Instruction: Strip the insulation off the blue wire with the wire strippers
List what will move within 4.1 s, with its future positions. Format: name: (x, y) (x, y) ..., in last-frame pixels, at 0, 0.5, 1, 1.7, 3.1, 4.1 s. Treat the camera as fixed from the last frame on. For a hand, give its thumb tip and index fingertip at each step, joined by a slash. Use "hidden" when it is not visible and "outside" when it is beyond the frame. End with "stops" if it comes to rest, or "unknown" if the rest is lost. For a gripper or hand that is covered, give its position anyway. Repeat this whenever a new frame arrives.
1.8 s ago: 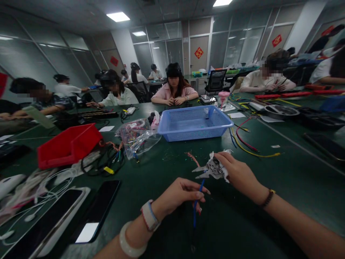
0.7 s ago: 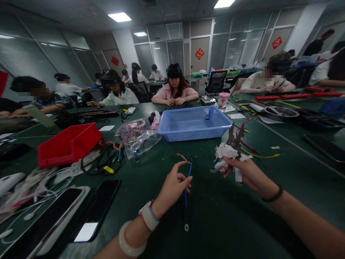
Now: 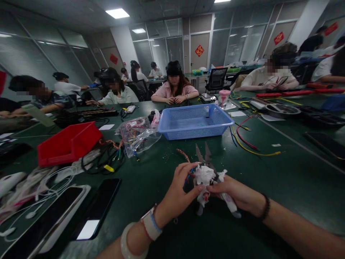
metal wire strippers: (211, 175) (211, 175) (216, 169) (210, 176) (201, 169) (209, 168)
white tissue padding: (205, 177) (201, 182) (204, 176) (206, 186) (201, 181) (205, 180)
left hand: (201, 186)/(198, 165) (197, 179)/(194, 179) (198, 176)/(193, 178) (200, 184)/(199, 181) (206, 184)/(205, 177) (206, 191)/(198, 174)
right hand: (208, 190)/(200, 183) (206, 188)/(200, 180) (208, 180)/(200, 171) (204, 188)/(196, 171) (206, 185)/(203, 180) (202, 178)/(200, 183)

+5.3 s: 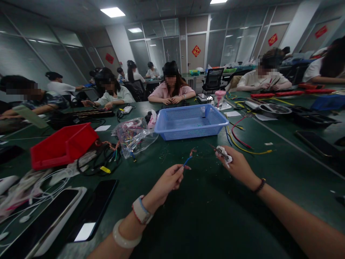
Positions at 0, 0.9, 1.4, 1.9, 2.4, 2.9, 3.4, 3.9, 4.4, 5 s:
blue wire with bare copper end: (183, 166) (192, 171) (192, 173) (193, 174) (194, 176) (191, 179) (194, 186) (198, 191) stops
metal wire strippers: (222, 154) (212, 162) (213, 162) (213, 164) (212, 166) (209, 168) (209, 167) stops
white tissue padding: (225, 156) (219, 161) (220, 160) (219, 162) (218, 163) (218, 164) (218, 164) (213, 166) stops
left hand: (186, 167)/(188, 171) (191, 173)/(196, 180) (192, 174)/(197, 181) (193, 175)/(197, 185) (194, 176)/(196, 188) (193, 176)/(200, 182) (199, 184)/(204, 189) (204, 190)/(206, 191) (204, 190)/(205, 191) (205, 193)/(207, 194)
right hand: (219, 156)/(216, 153) (221, 160)/(214, 149) (223, 156)/(218, 151) (222, 159)/(212, 150) (219, 162)/(211, 153) (224, 161)/(214, 157) (227, 162)/(213, 156) (220, 165)/(206, 157) (221, 166)/(205, 156) (216, 162)/(210, 159)

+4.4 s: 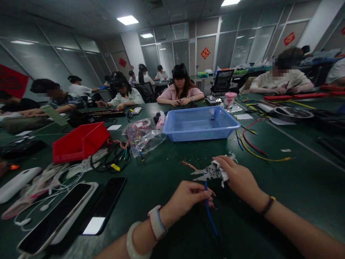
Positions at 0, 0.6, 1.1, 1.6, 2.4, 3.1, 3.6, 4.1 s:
blue wire with bare copper end: (207, 196) (208, 197) (206, 201) (201, 206) (197, 188) (185, 176) (181, 175) (180, 173)
metal wire strippers: (213, 172) (216, 173) (224, 172) (225, 173) (224, 156) (224, 142) (213, 196) (229, 143)
white tissue padding: (222, 172) (224, 171) (231, 168) (231, 167) (227, 160) (224, 154) (214, 218) (224, 157)
left hand: (213, 195)/(215, 196) (215, 199)/(216, 200) (214, 198)/(216, 203) (213, 199)/(216, 206) (203, 179)/(206, 182) (187, 164)/(189, 168) (180, 160)/(182, 162) (179, 160)/(181, 161)
right hand: (232, 172)/(214, 160) (226, 167)/(219, 163) (230, 163)/(223, 159) (229, 163)/(222, 159) unknown

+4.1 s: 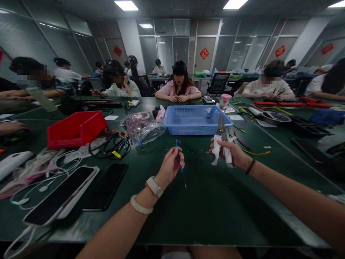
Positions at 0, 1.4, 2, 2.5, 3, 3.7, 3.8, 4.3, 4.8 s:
blue wire with bare copper end: (180, 160) (180, 160) (172, 154) (177, 157) (176, 156) (173, 155) (174, 155) (170, 154) (166, 151)
metal wire strippers: (223, 137) (223, 181) (229, 186) hidden hidden (214, 157) (213, 152) (212, 184) (202, 166)
white tissue padding: (218, 148) (236, 188) (241, 191) hidden hidden (220, 159) (218, 153) (220, 185) (208, 170)
left hand: (180, 148)/(181, 150) (180, 149)/(181, 150) (173, 145)/(174, 146) (177, 148)/(179, 149) (179, 148)/(179, 149) (175, 146)/(175, 148) (175, 146)/(175, 148) (169, 144)/(170, 146) (164, 142)/(165, 143)
right hand: (216, 143)/(212, 142) (240, 186)/(225, 178) (250, 190)/(230, 178) unknown

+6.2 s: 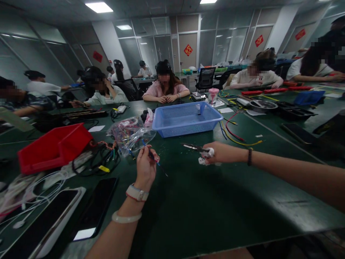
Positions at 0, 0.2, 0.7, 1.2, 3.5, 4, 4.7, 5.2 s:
blue wire with bare copper end: (153, 155) (152, 157) (120, 154) (35, 175) (146, 181) (180, 166) (180, 161) (181, 160)
metal wire strippers: (202, 151) (197, 163) (164, 177) (152, 188) (249, 154) (238, 147) (221, 137) (218, 143)
white tissue padding: (207, 155) (202, 166) (170, 181) (157, 190) (256, 156) (242, 153) (221, 150) (219, 154)
left hand: (148, 146)/(150, 147) (148, 145)/(149, 146) (111, 137)/(114, 138) (27, 147)/(32, 146) (151, 165)/(152, 165) (186, 155)/(187, 158) (183, 161)/(187, 162) (182, 161)/(186, 162)
right hand: (205, 163)/(204, 158) (203, 170)/(201, 166) (170, 191)/(170, 183) (158, 196)/(155, 187) (251, 157)/(249, 156) unknown

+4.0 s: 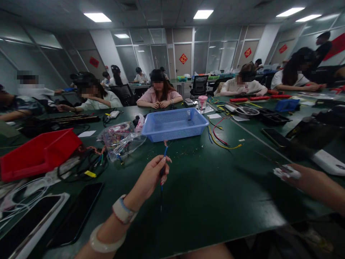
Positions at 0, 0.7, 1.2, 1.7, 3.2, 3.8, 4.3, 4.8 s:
blue wire with bare copper end: (163, 169) (165, 164) (166, 163) (171, 165) (172, 167) (167, 170) (170, 170) (170, 170)
metal wire strippers: (221, 151) (205, 141) (202, 147) (202, 157) (198, 156) (196, 156) (193, 158) (192, 159)
white tissue padding: (224, 156) (204, 153) (202, 157) (204, 161) (204, 156) (201, 157) (198, 159) (198, 159)
left hand: (168, 158)/(170, 162) (168, 164)/(172, 165) (167, 165)/(172, 165) (172, 167)/(174, 172) (173, 166)/(179, 171) (172, 167)/(175, 166) (175, 169)/(177, 168) (175, 169)/(177, 169)

